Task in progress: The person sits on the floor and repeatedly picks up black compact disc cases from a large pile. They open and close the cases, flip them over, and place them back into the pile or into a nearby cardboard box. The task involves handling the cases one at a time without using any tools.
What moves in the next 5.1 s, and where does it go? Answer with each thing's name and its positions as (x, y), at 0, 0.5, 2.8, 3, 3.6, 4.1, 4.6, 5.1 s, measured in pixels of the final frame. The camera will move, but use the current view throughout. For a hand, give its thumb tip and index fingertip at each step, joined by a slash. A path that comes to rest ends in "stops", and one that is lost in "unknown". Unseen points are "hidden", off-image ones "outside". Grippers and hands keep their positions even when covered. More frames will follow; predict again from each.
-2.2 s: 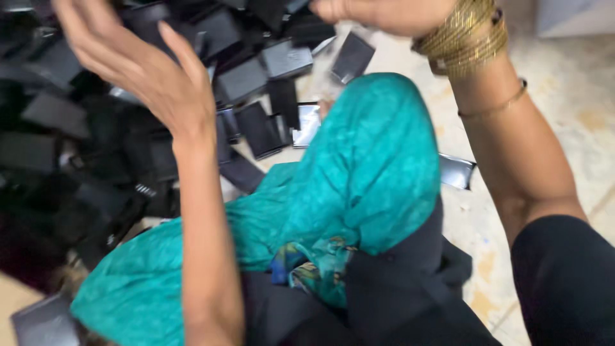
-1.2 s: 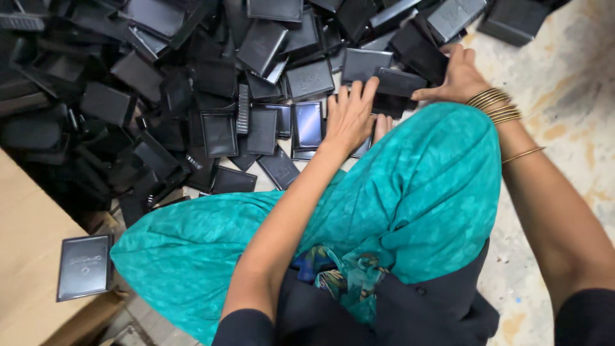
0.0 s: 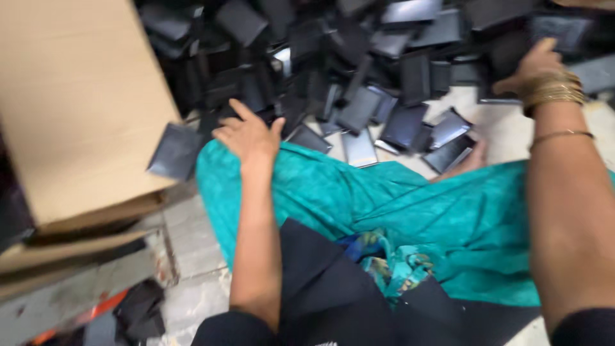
black plastic case half: hidden hidden (514, 131) (496, 128) hidden hidden hidden hidden
left hand: (284, 120)/(229, 98) (307, 73)/(256, 39) (97, 57)/(58, 23) (149, 82)/(122, 59) (369, 160)/(342, 156) (380, 172)/(363, 181) (392, 232)/(375, 233) (382, 267)/(370, 258)
right hand: (489, 91)/(555, 36) (496, 24)/outside (469, 181)/(516, 134) (483, 152)/(508, 131) (472, 171)/(521, 144) (514, 71)/(566, 26) (522, 126)/(524, 116) (277, 176)/(262, 162)

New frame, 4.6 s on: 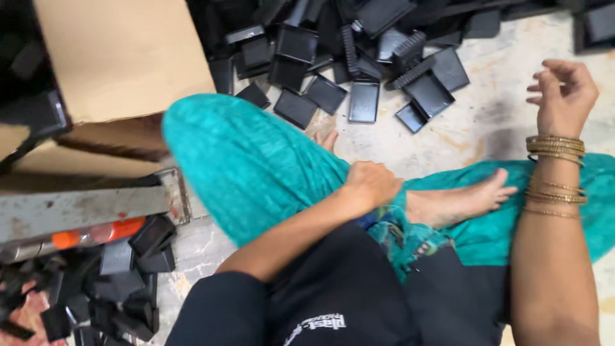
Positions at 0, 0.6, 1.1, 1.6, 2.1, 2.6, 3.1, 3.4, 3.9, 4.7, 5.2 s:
black case with ribbed edge: hidden hidden hidden hidden (342, 42) (327, 48) (354, 38) (367, 48) (361, 57) (345, 78) hidden
left hand: (402, 183)/(385, 187) (390, 197)/(379, 194) (299, 79)/(274, 83) (314, 65)/(312, 59) (335, 21)/(318, 7) (287, 27)/(314, 18) (342, 22)/(360, 21) (361, 25)/(367, 8) (335, 25)/(339, 7) (306, 23)/(331, 58) (313, 96)/(287, 92)
right hand: (537, 79)/(539, 69) (294, 125)/(280, 111) (360, 77)/(355, 74) unknown

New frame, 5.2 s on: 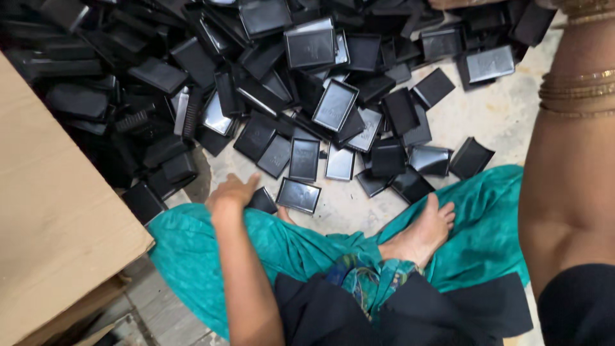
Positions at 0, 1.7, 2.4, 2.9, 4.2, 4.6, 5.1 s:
black plastic case: hidden hidden (287, 173) (311, 163) (322, 154) (318, 159) (337, 131)
left hand: (256, 175)/(228, 176) (270, 129)/(275, 116) (286, 141)/(287, 136) (274, 129)/(306, 121) (285, 134)/(310, 122) (276, 133)/(301, 122) (275, 132)/(294, 130)
right hand: (450, 28)/outside outside (404, 145)/(403, 138) (372, 127)/(371, 114) (322, 181)/(330, 125) (322, 179)/(328, 130) (360, 135)/(359, 108)

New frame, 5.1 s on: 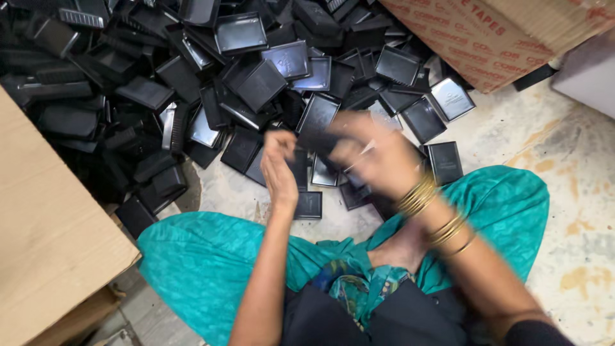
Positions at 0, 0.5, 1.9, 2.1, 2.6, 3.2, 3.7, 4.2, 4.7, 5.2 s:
black plastic case: hidden hidden (270, 149) (307, 158) (306, 154) (318, 162) (314, 155) (315, 157) (314, 161) (323, 163)
left hand: (267, 145)/(286, 142) (259, 140)/(279, 134) (241, 142)/(258, 126) (299, 138)/(310, 129) (280, 139)/(299, 130) (292, 142)/(308, 130) (288, 141)/(304, 124) (290, 147)/(304, 123) (267, 148)/(294, 138) (255, 151)/(286, 144)
right hand: (343, 145)/(341, 119) (364, 84)/(343, 64) (397, 153)/(402, 141) (394, 144)/(401, 139) (408, 153)/(410, 146) (332, 150)/(340, 142) (325, 166)/(335, 143) (313, 181)/(321, 129) (315, 179)/(321, 151) (336, 169)/(342, 155)

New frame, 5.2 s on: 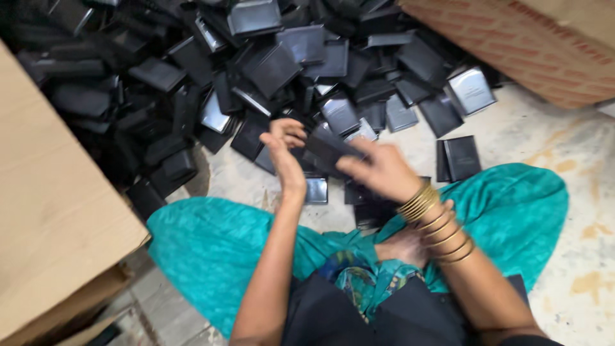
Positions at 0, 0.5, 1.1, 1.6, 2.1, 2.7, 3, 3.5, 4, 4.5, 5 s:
black case with ribbed edge: hidden hidden (325, 136) (303, 146) (315, 143) (317, 144) (316, 152) (368, 97) hidden hidden hidden
black plastic case: hidden hidden hidden hidden hidden hidden hidden hidden hidden (165, 302) (299, 189)
left hand: (263, 137)/(294, 131) (271, 130)/(289, 121) (312, 130)/(308, 110) (271, 124)/(279, 123) (284, 127)/(302, 105) (291, 132)/(303, 108) (272, 128)/(290, 133) (256, 155)/(263, 150) (184, 305)/(161, 308) (179, 297)/(151, 294) (282, 199)/(272, 165)
right hand: (345, 159)/(351, 145) (415, 73)/(423, 55) (342, 154)/(345, 142) (329, 166)/(323, 136) (327, 165)/(339, 144) (316, 171)/(320, 117) (321, 168)/(321, 140) (386, 123)/(389, 111) (370, 172)/(367, 159) (364, 195)/(358, 181) (304, 217)/(288, 182)

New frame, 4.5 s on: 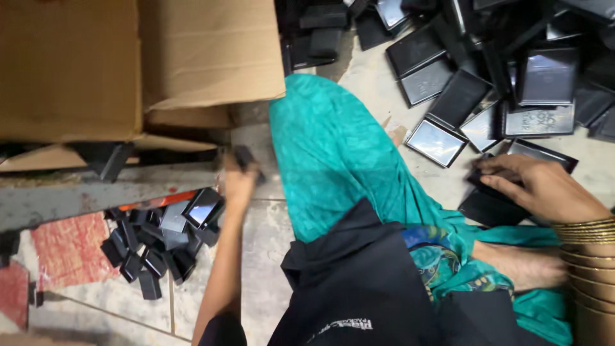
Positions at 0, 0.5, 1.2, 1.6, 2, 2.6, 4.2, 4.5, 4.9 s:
black plastic case: (246, 160) (459, 135) hidden hidden hidden hidden hidden hidden hidden
black case with ribbed edge: (548, 74) (548, 74) (548, 74) (541, 80) (588, 76) (442, 87) (449, 115) outside hidden
left hand: (257, 163)/(239, 147) (445, 134)/(448, 91) (424, 53)/(419, 34) (471, 110)/(468, 61) (451, 89)/(452, 76) (429, 70)/(437, 44) (436, 41)/(438, 82) (430, 41)/(453, 37) (433, 42)/(450, 41)
right hand: (488, 184)/(489, 166) (441, 167)/(444, 121) (525, 89)/(571, 72) (515, 117)/(563, 86) (565, 86)/(579, 81) (437, 108)/(464, 88) (449, 138)/(464, 119) outside (556, 67)/(592, 50)

